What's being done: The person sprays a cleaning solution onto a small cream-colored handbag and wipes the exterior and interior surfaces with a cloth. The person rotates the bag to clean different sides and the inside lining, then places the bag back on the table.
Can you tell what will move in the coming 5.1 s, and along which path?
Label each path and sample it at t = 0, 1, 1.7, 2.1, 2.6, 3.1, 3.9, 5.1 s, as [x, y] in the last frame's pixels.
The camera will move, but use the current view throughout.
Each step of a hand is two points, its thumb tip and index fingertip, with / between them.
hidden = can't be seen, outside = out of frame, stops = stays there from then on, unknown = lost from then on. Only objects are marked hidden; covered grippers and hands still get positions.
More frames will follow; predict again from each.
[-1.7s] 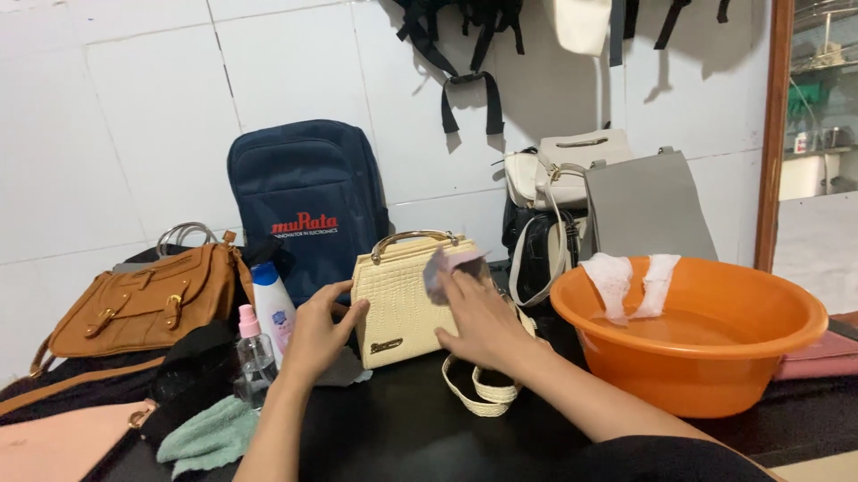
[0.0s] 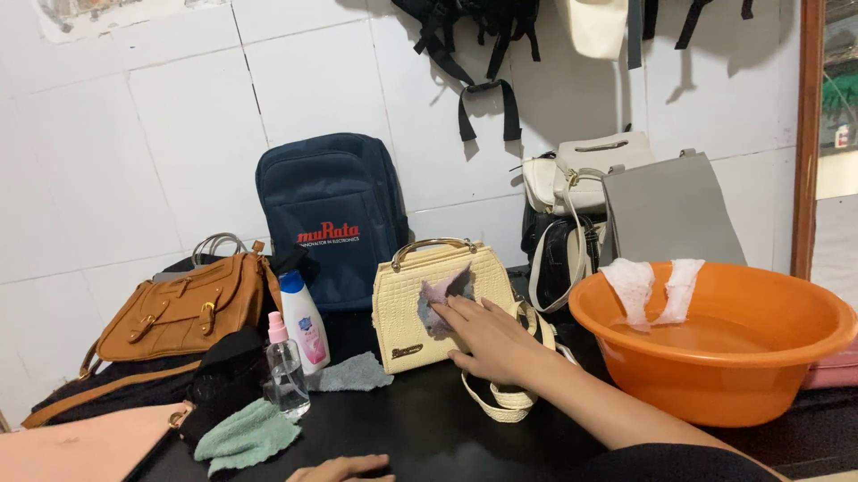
gray and pink wiping cloth: [445, 299] [476, 275] [444, 294] [487, 263] [452, 285] [448, 291] [432, 311] [420, 312]
right hand: [451, 353]/[435, 302] [460, 331]/[466, 273] [450, 351]/[446, 298] [467, 316]/[475, 264] [444, 348]/[437, 273] [491, 308]/[494, 257] [499, 298]/[507, 264] [490, 305]/[505, 263]

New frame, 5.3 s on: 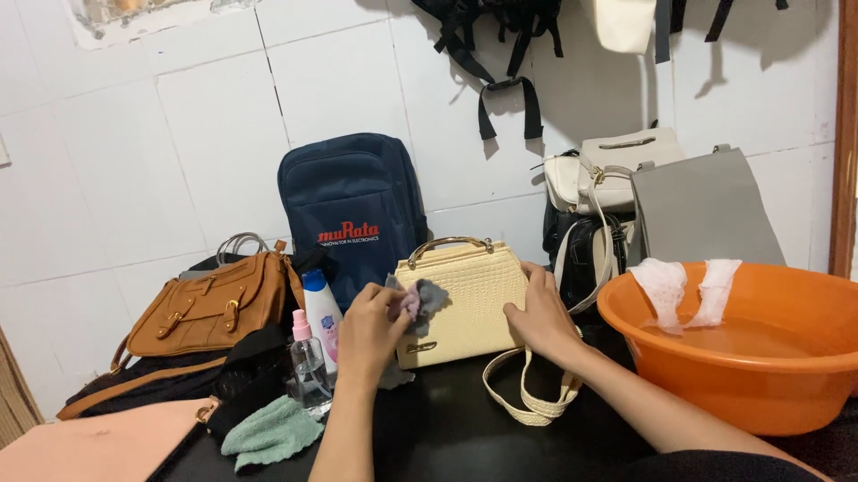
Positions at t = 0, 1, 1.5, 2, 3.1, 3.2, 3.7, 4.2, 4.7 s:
gray and pink wiping cloth: [416, 304] [450, 335] [449, 342] [433, 331] [423, 329] [434, 347] [420, 337] [426, 331] [430, 342]
left hand: [405, 316]/[407, 304] [434, 346]/[434, 335] [434, 345]/[434, 336] [421, 333]/[418, 326] [415, 331]/[411, 323] [424, 341]/[423, 335] [411, 340]/[408, 334] [417, 337]/[416, 330] [415, 343]/[417, 335]

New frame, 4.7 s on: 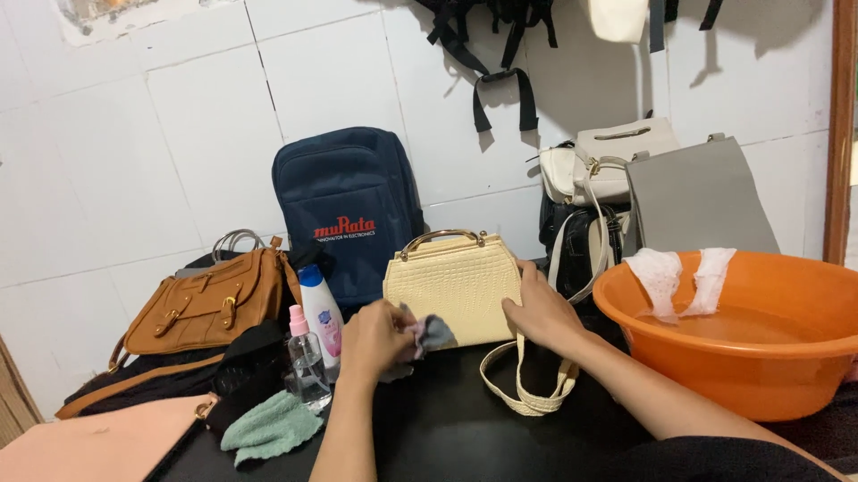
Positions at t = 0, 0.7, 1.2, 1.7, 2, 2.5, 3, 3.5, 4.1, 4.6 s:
gray and pink wiping cloth: [426, 335] [421, 321] [461, 325] [395, 312] [430, 341] [396, 335] [436, 308] [447, 303] [401, 305] [399, 313]
left hand: [412, 336]/[414, 328] [411, 329]/[413, 323] [442, 324]/[443, 314] [389, 321]/[386, 316] [428, 349]/[419, 339] [393, 343]/[386, 341] [428, 314]/[428, 311] [440, 311]/[434, 297] [392, 319]/[392, 307] [396, 326]/[391, 324]
right hand: [506, 305]/[516, 267] [506, 298]/[515, 271] [499, 282]/[510, 281] [499, 283]/[510, 281] [499, 282]/[510, 281] [498, 285]/[508, 282] [498, 286]/[508, 283] [495, 293]/[507, 282] stops

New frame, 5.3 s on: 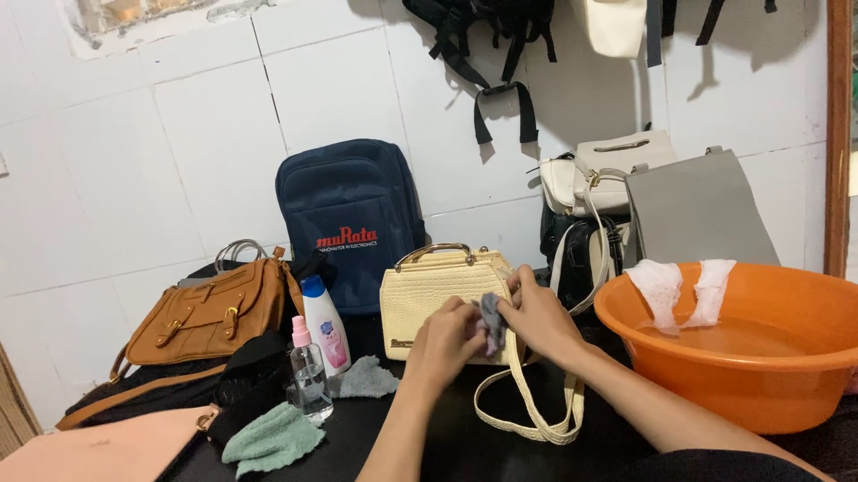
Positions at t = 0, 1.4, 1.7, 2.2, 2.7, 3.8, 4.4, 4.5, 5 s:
gray and pink wiping cloth: [488, 323] [484, 294] [435, 295] [399, 317] [484, 339] [422, 322] [422, 322] [422, 323] [448, 331]
left hand: [485, 339]/[481, 326] [469, 312]/[475, 294] [427, 311]/[428, 293] [394, 331]/[394, 324] [466, 352]/[463, 345] [415, 334]/[415, 322] [416, 334]/[413, 322] [416, 334]/[414, 322] [442, 339]/[440, 334]

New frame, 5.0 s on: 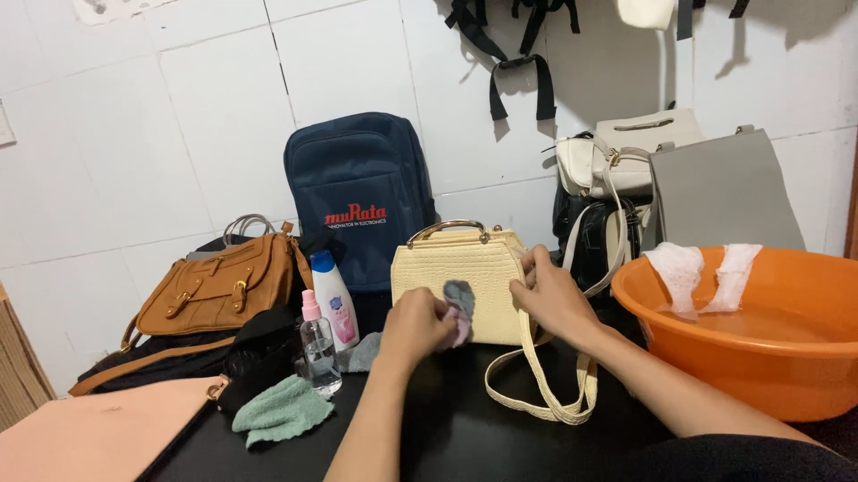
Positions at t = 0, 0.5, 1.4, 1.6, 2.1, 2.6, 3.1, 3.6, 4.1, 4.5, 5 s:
gray and pink wiping cloth: [457, 311] [483, 319] [462, 291] [472, 307] [482, 300] [488, 299] [493, 323] [488, 343] [471, 328] [455, 286] [460, 327]
left hand: [451, 318]/[449, 313] [468, 331]/[471, 319] [452, 307]/[450, 302] [459, 315]/[459, 303] [471, 316]/[470, 302] [480, 316]/[481, 302] [488, 336]/[490, 325] [473, 344]/[472, 333] [456, 328]/[457, 320] [444, 307]/[444, 295] [442, 331]/[436, 330]

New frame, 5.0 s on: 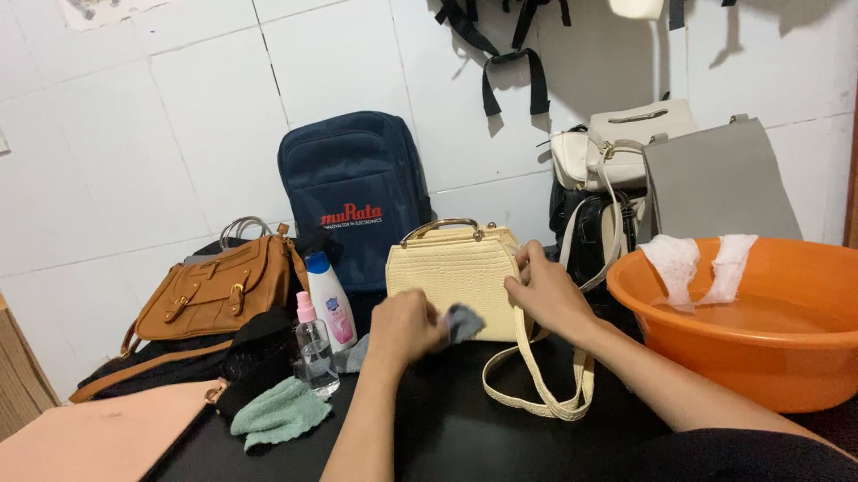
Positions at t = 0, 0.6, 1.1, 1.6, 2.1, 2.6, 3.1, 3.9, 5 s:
gray and pink wiping cloth: [457, 325] [447, 293] [455, 293] [445, 291] [411, 308] [388, 292] [364, 275] [382, 264] [421, 269]
left hand: [439, 329]/[433, 329] [431, 310]/[431, 298] [444, 304]/[448, 296] [435, 308]/[433, 300] [399, 321]/[392, 323] [382, 305]/[372, 293] [370, 293]/[359, 293] [385, 286]/[377, 280] [419, 287]/[416, 280]
right hand: [506, 284]/[517, 269] [507, 285]/[518, 270] [508, 285]/[518, 269] [507, 285]/[518, 269] [505, 285]/[516, 268] [504, 291]/[515, 267] [512, 288]/[516, 249] [497, 313]/[506, 287] [481, 285]/[483, 259]

